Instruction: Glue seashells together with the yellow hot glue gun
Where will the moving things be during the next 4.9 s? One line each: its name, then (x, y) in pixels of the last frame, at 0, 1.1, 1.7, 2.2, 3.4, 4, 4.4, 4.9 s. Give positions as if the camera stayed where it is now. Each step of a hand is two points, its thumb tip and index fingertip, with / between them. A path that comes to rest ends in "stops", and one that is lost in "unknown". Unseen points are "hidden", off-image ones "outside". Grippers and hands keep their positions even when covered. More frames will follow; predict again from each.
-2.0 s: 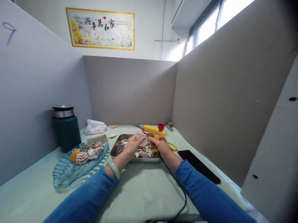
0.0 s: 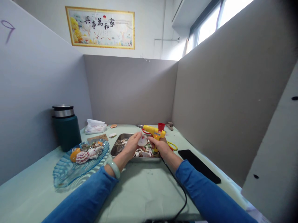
white seashell piece: (142, 142) (134, 136) (136, 137) stops
left hand: (143, 132)/(146, 136) (136, 131)/(135, 131) stops
right hand: (148, 137)/(152, 141) (147, 138)/(148, 142) (146, 139)/(145, 139) (146, 139)/(145, 136) stops

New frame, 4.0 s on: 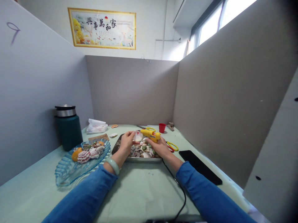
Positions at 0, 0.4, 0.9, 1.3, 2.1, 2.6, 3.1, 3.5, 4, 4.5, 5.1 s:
white seashell piece: (138, 137) (137, 137) (138, 137) (138, 137) (137, 136) (139, 137) (139, 137) (143, 140) (145, 142) stops
left hand: (137, 131)/(137, 133) (136, 132)/(135, 133) (137, 132)/(137, 133) (137, 131)/(137, 134) (135, 131)/(135, 133) (137, 131)/(137, 133) (137, 131)/(136, 133) (143, 134)/(142, 135) (147, 136)/(146, 138) stops
right hand: (147, 139)/(147, 136) (147, 138)/(147, 137) (147, 139)/(146, 136) (147, 139)/(146, 137) (147, 139)/(147, 137) (147, 140)/(146, 137) (149, 137)/(149, 137) (150, 135)/(153, 141) stops

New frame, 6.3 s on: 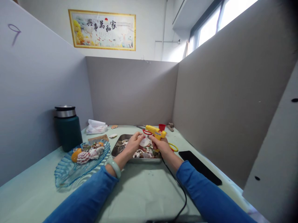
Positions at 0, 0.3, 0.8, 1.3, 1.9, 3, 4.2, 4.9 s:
white seashell piece: (145, 142) (139, 137) stops
left hand: (145, 135)/(145, 137) (139, 133)/(139, 133) (137, 132)/(136, 132) (137, 132)/(137, 133) (138, 132)/(138, 134) stops
right hand: (150, 136)/(154, 143) (148, 139)/(151, 143) (149, 140)/(148, 140) stops

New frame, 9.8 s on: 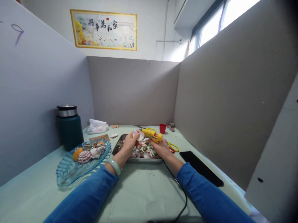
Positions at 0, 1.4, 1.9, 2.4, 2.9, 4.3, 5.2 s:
white seashell piece: (140, 136) (146, 142) (145, 141) (145, 141) (145, 141) (138, 137) (138, 137)
left hand: (141, 133)/(141, 135) (148, 137)/(147, 141) (146, 134)/(148, 136) (145, 134)/(146, 137) (145, 134)/(145, 137) (137, 131)/(138, 132) (138, 131)/(138, 132)
right hand: (150, 140)/(149, 140) (151, 136)/(154, 142) stops

